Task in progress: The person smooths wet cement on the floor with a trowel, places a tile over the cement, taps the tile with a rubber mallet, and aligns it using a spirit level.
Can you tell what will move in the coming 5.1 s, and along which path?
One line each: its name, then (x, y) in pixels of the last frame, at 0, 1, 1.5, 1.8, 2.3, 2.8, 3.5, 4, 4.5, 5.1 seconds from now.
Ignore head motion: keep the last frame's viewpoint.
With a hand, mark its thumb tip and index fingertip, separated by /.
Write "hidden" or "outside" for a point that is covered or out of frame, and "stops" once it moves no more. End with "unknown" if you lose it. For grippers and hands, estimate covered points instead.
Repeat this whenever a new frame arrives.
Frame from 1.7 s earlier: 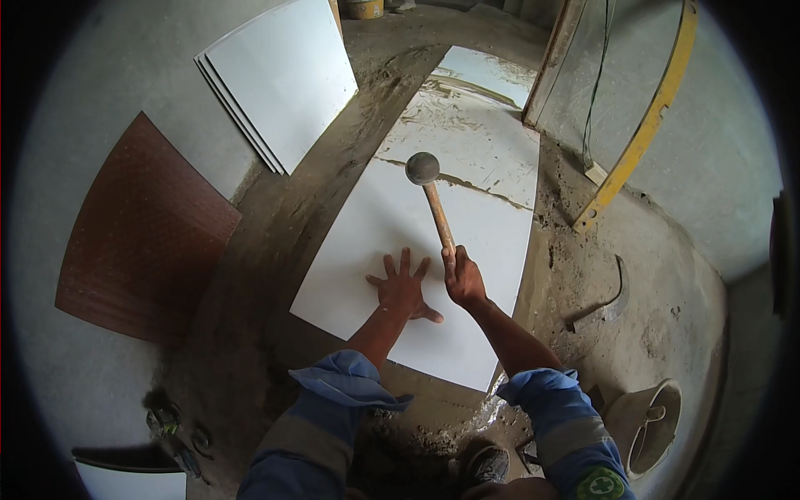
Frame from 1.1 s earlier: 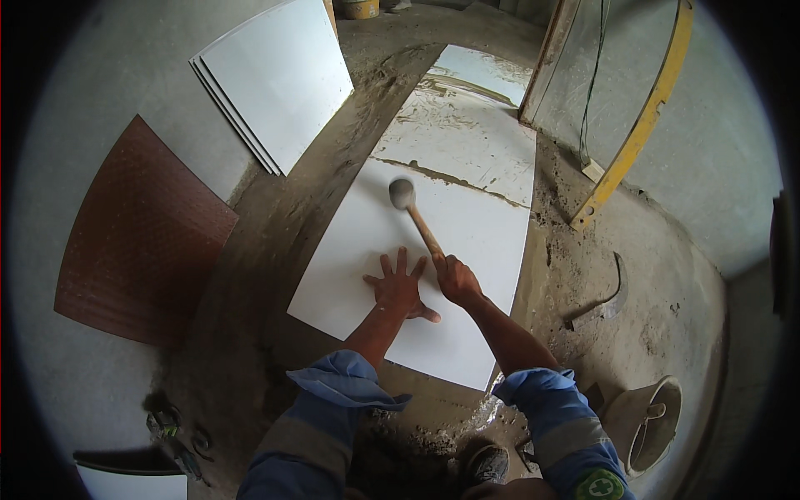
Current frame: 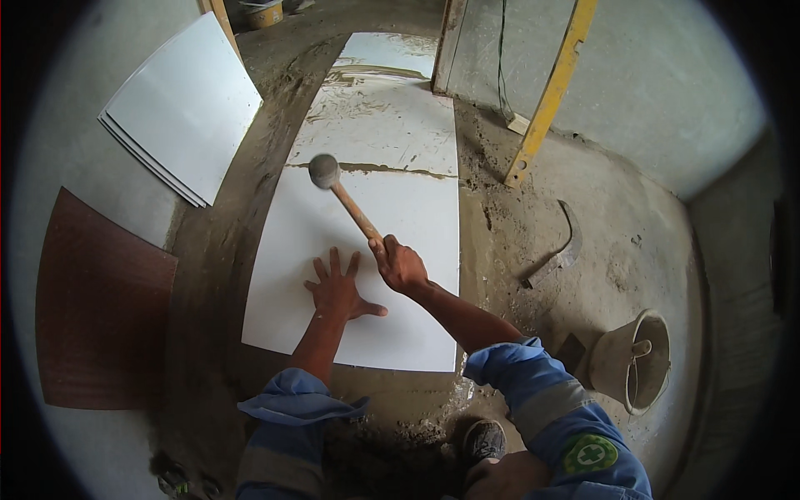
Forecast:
rubber mallet with wooden handle: (350, 206) (397, 208) (423, 212) (425, 203) (417, 200) (410, 199) (419, 210) (403, 199) (377, 191) (365, 198)
right hand: (370, 251)/(386, 251) (415, 259)/(424, 261) (443, 261)/(446, 264) (440, 253)/(447, 257) (429, 250)/(439, 253) (425, 247)/(436, 252) (429, 257)/(440, 257) (423, 229)/(427, 252) (397, 233)/(407, 241) (389, 227)/(403, 234)

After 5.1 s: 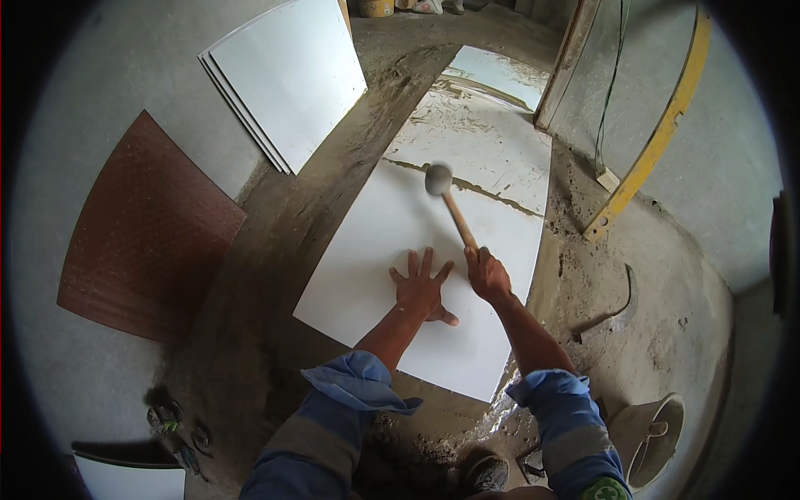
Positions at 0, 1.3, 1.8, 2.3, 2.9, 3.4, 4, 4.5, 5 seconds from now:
rubber mallet with wooden handle: (455, 212) (480, 219) (507, 325) (474, 343) (495, 352) (493, 364) (491, 361) (470, 354) (400, 275)
left hand: (453, 325)/(449, 263) (453, 325)/(447, 261) (432, 328)/(413, 274) (392, 335)/(390, 277) (398, 337)/(388, 278) (398, 334)/(392, 274) (386, 335)/(381, 276) (386, 331)/(380, 271) (396, 331)/(335, 282)
right hand: (471, 247)/(480, 258) (489, 277)/(492, 273) (512, 369)/(511, 379) (477, 377)/(486, 377) (494, 394)/(499, 397) (493, 403)/(503, 396) (502, 399)/(508, 395) (486, 391)/(497, 390) (423, 315)/(433, 315)

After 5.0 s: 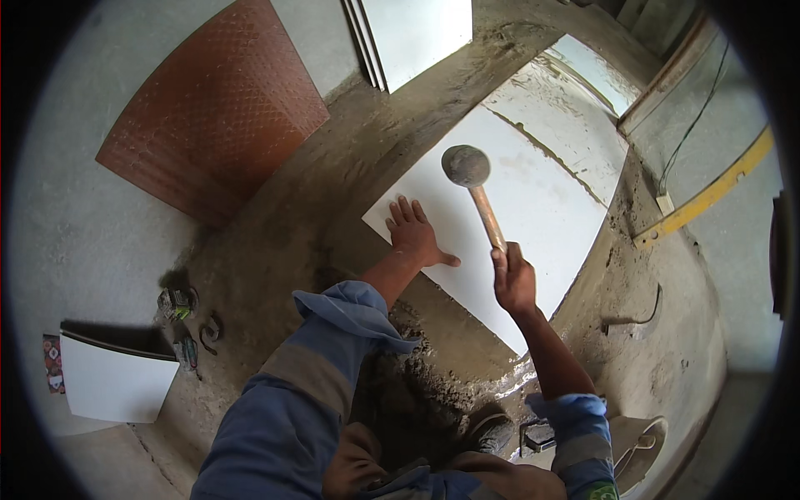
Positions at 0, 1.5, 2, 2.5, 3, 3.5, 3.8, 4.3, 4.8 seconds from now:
rubber mallet with wooden handle: (484, 209) (510, 161) (488, 175) (503, 150) (486, 164) (491, 187) (505, 246) (524, 260) (535, 301)
left hand: (456, 264)/(410, 201) (461, 261)/(446, 190) (465, 260)/(448, 187) (464, 245)/(452, 177) (466, 244)/(451, 176) (466, 245)/(452, 176) (460, 243)/(447, 176) (457, 242)/(462, 195) (471, 252)/(477, 212)
right hand: (495, 251)/(501, 256) (510, 205)/(514, 218) (494, 211)/(503, 222) (506, 188)/(514, 201) (492, 198)/(500, 211) (497, 224)/(505, 235) (505, 286)/(513, 291) (520, 307)/(527, 311) (530, 339)/(534, 348)

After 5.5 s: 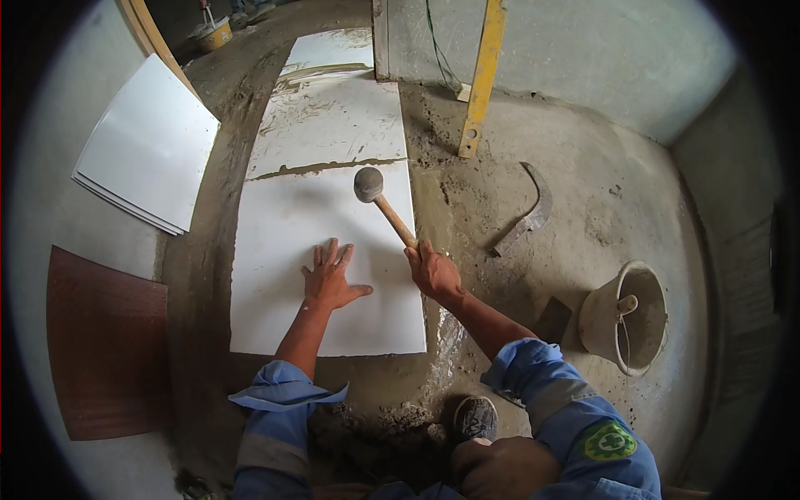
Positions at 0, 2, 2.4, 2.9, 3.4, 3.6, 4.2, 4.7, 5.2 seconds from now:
rubber mallet with wooden handle: (391, 216) (418, 209) (375, 162) (344, 192) (357, 189) (366, 183) (348, 195) (364, 206) (413, 225)
left hand: (368, 294)/(348, 247) (380, 289)/(357, 242) (368, 277)/(335, 230) unknown
right hand: (409, 251)/(419, 254) (429, 248)/(438, 254) (388, 207)/(389, 217) (360, 225)/(371, 227) (373, 226)/(385, 227) (376, 225)/(387, 230) (369, 229)/(382, 232) (385, 239)/(400, 243) (426, 268)/(436, 273)

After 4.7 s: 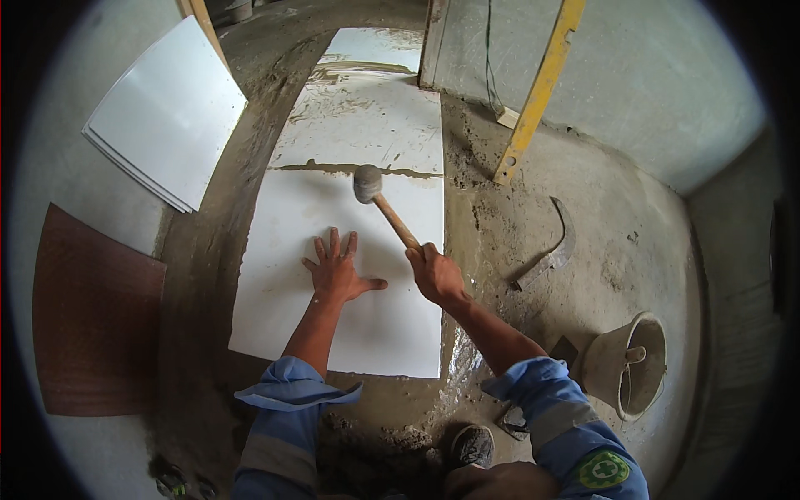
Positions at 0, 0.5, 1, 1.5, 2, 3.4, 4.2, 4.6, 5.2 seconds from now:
rubber mallet with wooden handle: (390, 214) (412, 254) (381, 257) (469, 273) (576, 316) (569, 309) stops
long yellow spirit level: (545, 81) (545, 81) (545, 81) (545, 81) (545, 81) (586, 154) (463, 206) (454, 201) (432, 209)
right hand: (412, 253)/(424, 259) (451, 291)/(458, 297) (424, 289)/(437, 295) (506, 303)/(517, 315) (556, 321)/(561, 329) (556, 194)/(553, 180) (423, 326)/(431, 296) (419, 344)/(425, 313) (421, 301)/(427, 292)

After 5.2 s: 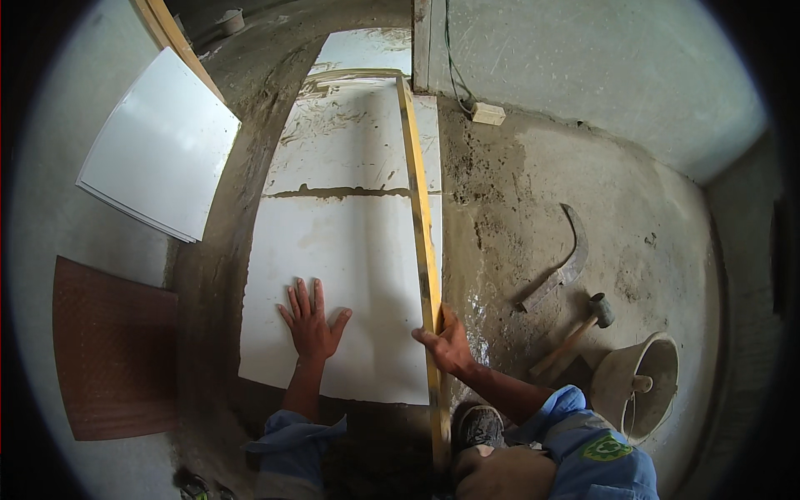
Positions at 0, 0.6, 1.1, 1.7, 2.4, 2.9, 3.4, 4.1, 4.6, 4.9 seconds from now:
long yellow spirit level: (424, 237) (444, 239) (436, 228) (417, 212) (414, 202) stops
right hand: (419, 331)/(425, 319) (437, 311)/(457, 302) (443, 301)/(458, 266) (418, 280)/(430, 243) (524, 202)/(531, 201) (535, 200)/(548, 196) stops

